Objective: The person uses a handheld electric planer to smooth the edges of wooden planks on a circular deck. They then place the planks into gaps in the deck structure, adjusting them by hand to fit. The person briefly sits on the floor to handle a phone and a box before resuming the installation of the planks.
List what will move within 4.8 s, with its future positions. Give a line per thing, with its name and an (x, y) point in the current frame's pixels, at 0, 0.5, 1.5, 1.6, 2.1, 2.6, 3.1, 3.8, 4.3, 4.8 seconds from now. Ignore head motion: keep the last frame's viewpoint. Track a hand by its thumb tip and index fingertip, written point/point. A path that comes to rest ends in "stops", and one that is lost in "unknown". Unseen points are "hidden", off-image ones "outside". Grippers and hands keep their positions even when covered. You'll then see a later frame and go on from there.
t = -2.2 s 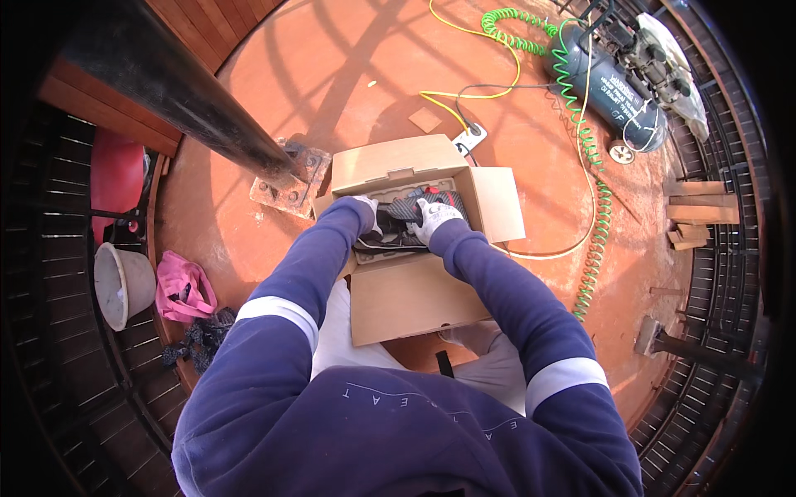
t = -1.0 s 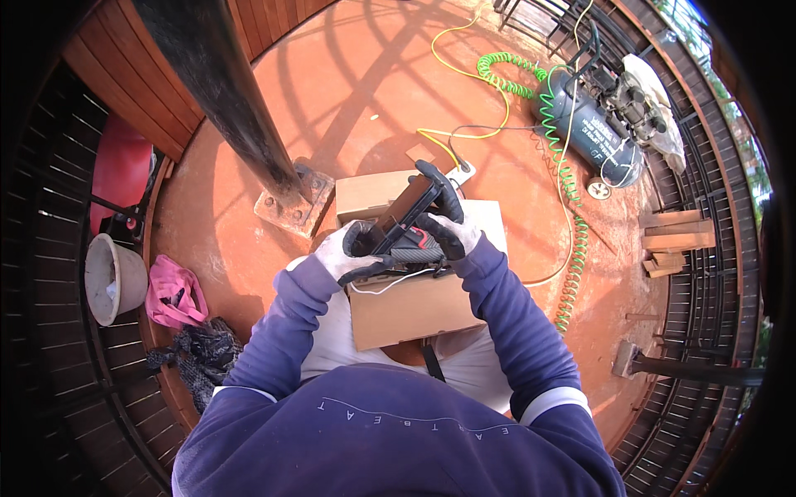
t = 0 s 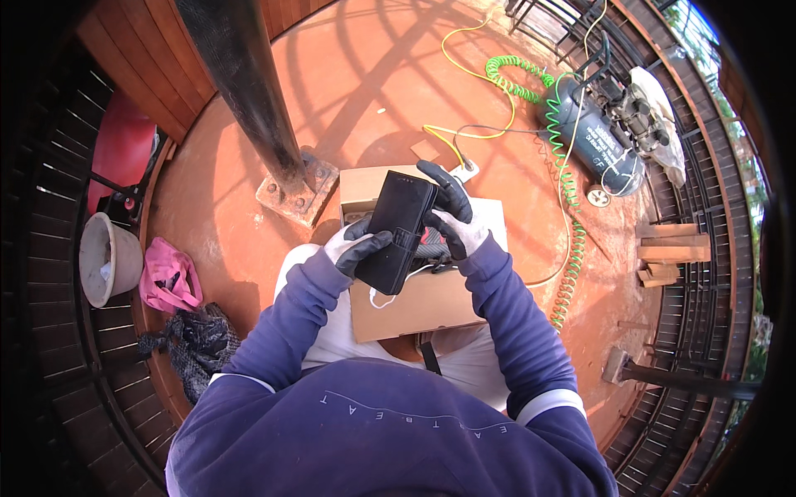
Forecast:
phone in black wallet case: (396, 232) (381, 217) (386, 241) (386, 241) (388, 242) (384, 244) (383, 246) (381, 241) (359, 230) (366, 231)
left hand: (385, 235)/(394, 226) (377, 234)/(377, 218) (372, 228)/(389, 228) (372, 229)/(389, 229) (374, 228)/(392, 229) (371, 229)/(389, 231) (369, 231)/(385, 233) (365, 228)/(382, 229) (345, 222)/(365, 221) (353, 228)/(366, 222)
right hand: (428, 212)/(425, 170) (393, 235)/(422, 184) (411, 228)/(403, 179) (410, 227)/(403, 179) (419, 222)/(402, 183) (416, 220)/(400, 186) (411, 223)/(399, 188) (418, 211)/(403, 183) (422, 212)/(416, 188) (394, 234)/(399, 216)

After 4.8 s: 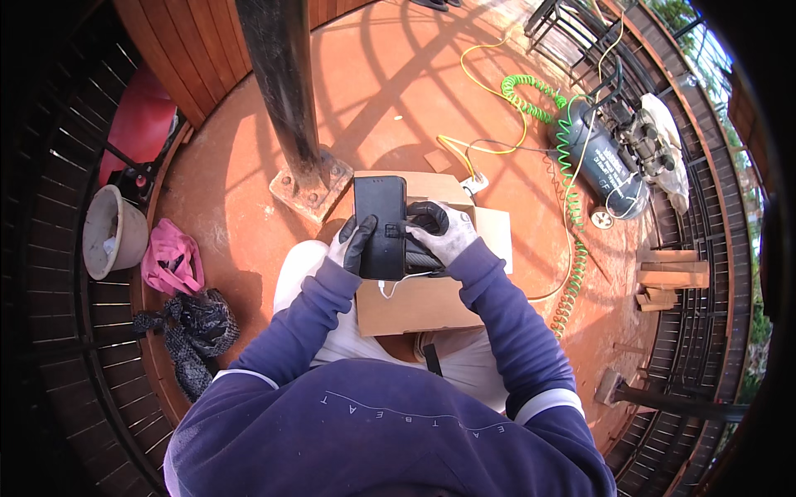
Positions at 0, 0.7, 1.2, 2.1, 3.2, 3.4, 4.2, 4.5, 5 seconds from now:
phone in black wallet case: (381, 227) (385, 227) (396, 223) (386, 227) (389, 222) (386, 224) (389, 211) (387, 218) (376, 223)
left hand: (368, 223)/(380, 220) (386, 227)/(378, 202) (378, 235)/(377, 192) (371, 235)/(378, 199) (355, 226)/(364, 200) (360, 225)/(370, 198) (380, 239)/(359, 179) (388, 236)/(363, 188) (373, 218)/(370, 208)
right hand: (409, 232)/(414, 215) (423, 226)/(411, 211) (436, 210)/(425, 204) (425, 217)/(419, 214) (430, 216)/(416, 205) (430, 217)/(415, 207) (438, 217)/(421, 201) (431, 215)/(415, 201) (413, 222)/(402, 197)

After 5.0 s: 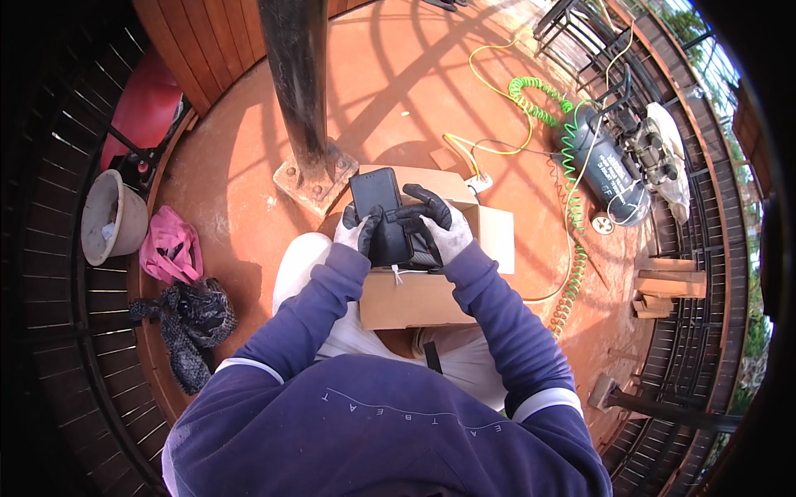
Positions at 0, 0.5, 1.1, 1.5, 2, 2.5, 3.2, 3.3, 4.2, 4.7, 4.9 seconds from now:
phone in black wallet case: (381, 217) (354, 219) (396, 232) (382, 259) (402, 252) hidden hidden hidden hidden hidden hidden
gray and red zip pouch: (420, 250) (421, 233) (447, 241) (426, 229) (433, 235) (434, 238) (428, 232) (430, 234) (429, 241) hidden hidden
blue and yellow cardboard box: (423, 251) (423, 251) (423, 251) (423, 251) (423, 251) (423, 251) (423, 251) (423, 251) (420, 253) (422, 238) (411, 232)
left hand: (377, 212)/(374, 202) (348, 212)/(342, 206) (392, 225)/(390, 199) (396, 239)/(401, 230) (407, 235)/(405, 231) (415, 225)/(406, 219) (404, 226)/(402, 214) (405, 234)/(407, 220) (376, 260)/(380, 252) (340, 202)/(352, 208) (346, 228)/(337, 221)
right hand: (418, 218)/(408, 192) (401, 245)/(406, 219) (411, 229)/(416, 223) (433, 227)/(435, 220) (438, 236)/(440, 226) (439, 236)/(439, 230) (431, 232)/(436, 232) (431, 234)/(439, 233) (422, 341)/(407, 301) (422, 226)/(430, 186) (423, 214)/(422, 185)

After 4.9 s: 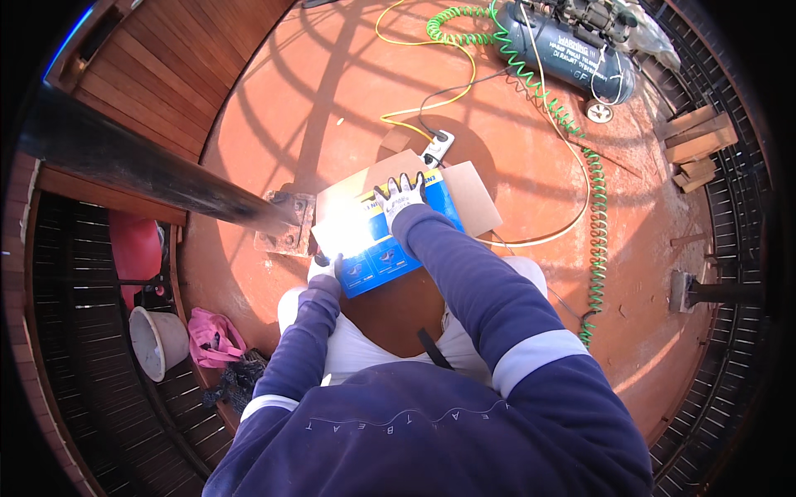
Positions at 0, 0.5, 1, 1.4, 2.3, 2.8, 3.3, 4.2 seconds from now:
blue and yellow cardboard box: (392, 232) (408, 220) (444, 217) (444, 217) (444, 217) (444, 217) hidden hidden
left hand: (336, 257)/(328, 253) (349, 318)/(348, 303) (398, 270)/(394, 272) (424, 354)/(417, 348) (526, 452)/(517, 447) (579, 455)/(573, 451) (709, 388)/(705, 389) (695, 472)/(692, 471)
right hand: (383, 216)/(370, 188) (404, 254)/(412, 235) outside outside outside outside outside unknown

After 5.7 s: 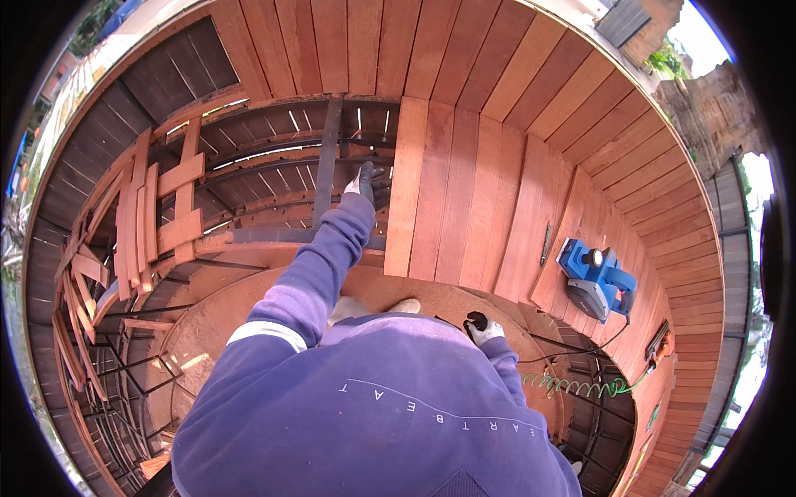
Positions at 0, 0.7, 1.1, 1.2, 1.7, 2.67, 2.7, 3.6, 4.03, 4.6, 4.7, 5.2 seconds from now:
thin dark pen: (545, 244) (545, 244) (545, 244) (545, 244) (545, 244) (545, 244) (543, 239) (534, 281) hidden hidden hidden hidden
reddish wooden plank: (531, 221) (531, 221) (531, 221) (531, 221) (531, 221) (531, 221) (531, 221) (531, 221) (525, 215) (528, 223) (526, 224) (432, 190)
left hand: (367, 162)/(382, 170) (400, 182)/(398, 186) (391, 173)/(395, 176) (389, 171)/(393, 176) (382, 166)/(388, 171) (346, 190)/(330, 162) (342, 194)/(325, 165) (341, 204)/(332, 181) (336, 202)/(326, 180) (340, 205)/(331, 186) (341, 206)/(332, 185) (383, 141)/(385, 141)
right hand: (467, 323)/(471, 318) (458, 367)/(456, 368) (464, 362)/(462, 365) (467, 361)/(465, 363) (469, 358)/(467, 361) (537, 255)/(547, 240) (537, 249)/(547, 234) (539, 266)/(541, 256) (481, 282)/(524, 263) (506, 280)/(505, 259) (506, 280)/(505, 258) (408, 299)/(458, 259)

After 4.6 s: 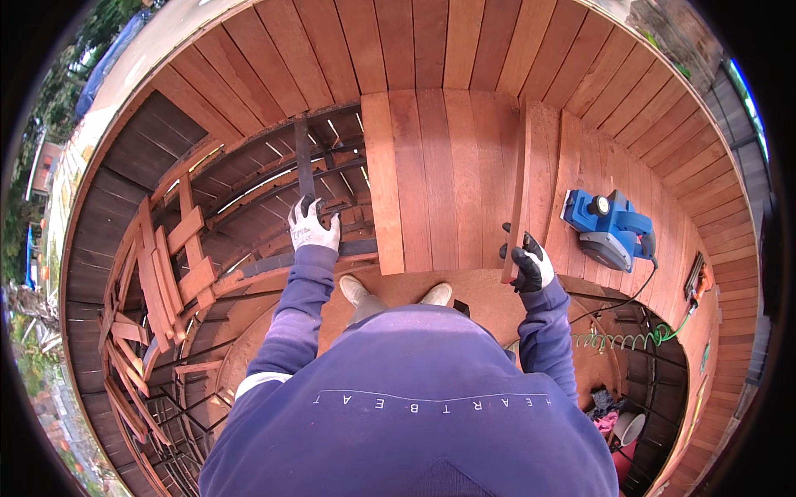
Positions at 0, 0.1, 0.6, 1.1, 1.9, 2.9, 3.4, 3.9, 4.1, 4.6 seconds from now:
reddish wooden plank: (524, 186) (521, 188) (411, 181) (378, 180) (370, 190) stops
left hand: (334, 217)/(320, 201) (335, 217)/(321, 200) (352, 146)/(358, 144) (368, 115)/(362, 121) (358, 113)/(360, 117) (358, 118)/(357, 125) (357, 110)/(355, 110) stops
right hand: (511, 252)/(509, 229) (511, 252)/(507, 228) (409, 295)/(453, 244) (369, 273)/(401, 242) (379, 297)/(408, 288) (389, 296)/(400, 285) stops

